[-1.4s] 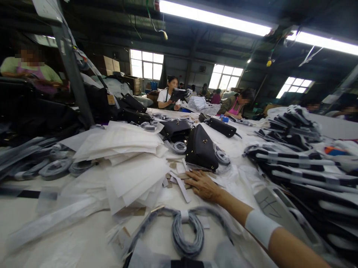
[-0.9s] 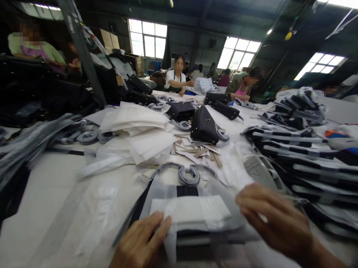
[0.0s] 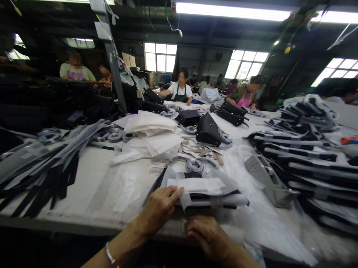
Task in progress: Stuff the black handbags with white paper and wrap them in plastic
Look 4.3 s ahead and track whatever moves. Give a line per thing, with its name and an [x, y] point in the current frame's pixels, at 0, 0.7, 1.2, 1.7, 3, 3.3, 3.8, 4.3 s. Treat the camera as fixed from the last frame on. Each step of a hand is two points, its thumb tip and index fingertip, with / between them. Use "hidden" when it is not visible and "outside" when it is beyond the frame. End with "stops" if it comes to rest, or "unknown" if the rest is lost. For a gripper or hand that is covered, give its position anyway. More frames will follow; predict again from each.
black handbag wrapped in plastic with white paper: [196, 188] [195, 194] stops
left hand: [166, 205]/[184, 191] [172, 206]/[181, 197] [166, 207]/[177, 191] [172, 208]/[179, 199] [170, 208]/[180, 201] [165, 210]/[176, 196] [163, 212]/[176, 195] [174, 209]/[177, 194]
right hand: [190, 232]/[188, 237] [191, 207]/[178, 193] [184, 188]/[184, 192] [179, 206]/[174, 210] [191, 208]/[177, 198] [183, 198]/[174, 192] [187, 187]/[180, 186] [173, 207]/[168, 206]

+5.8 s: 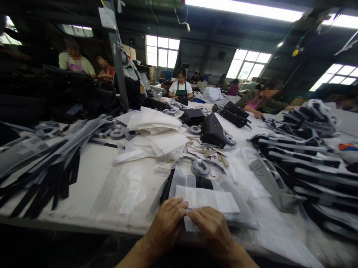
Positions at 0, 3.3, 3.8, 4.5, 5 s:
piece of clear tape: hidden [302, 196] [313, 214] [226, 207] [189, 202]
right hand: [197, 217]/[188, 219] [312, 196]/[327, 208] [308, 203]/[319, 213] [228, 201]/[228, 204] [193, 208]/[190, 205]

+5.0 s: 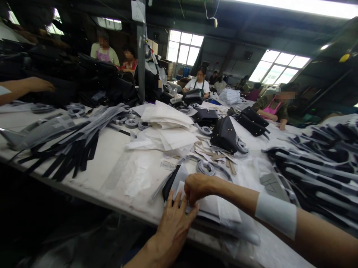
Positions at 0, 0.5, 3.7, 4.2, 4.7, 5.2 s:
piece of clear tape: [190, 199] [190, 183] hidden hidden hidden hidden
bunch of brown and white paper strips: hidden hidden [240, 148] [237, 153] [247, 148] [260, 141]
small bunch of paper strips: hidden hidden [208, 145] [219, 157] [227, 148] [226, 170]
left hand: [192, 216]/[198, 204] [187, 214]/[198, 204] [224, 166]/[223, 159] [228, 171]/[226, 160] [223, 152]/[224, 151] [222, 166]/[220, 167]
right hand: [192, 206]/[190, 202] [193, 183]/[190, 172] [236, 144]/[235, 145] [232, 150]/[230, 150] unknown

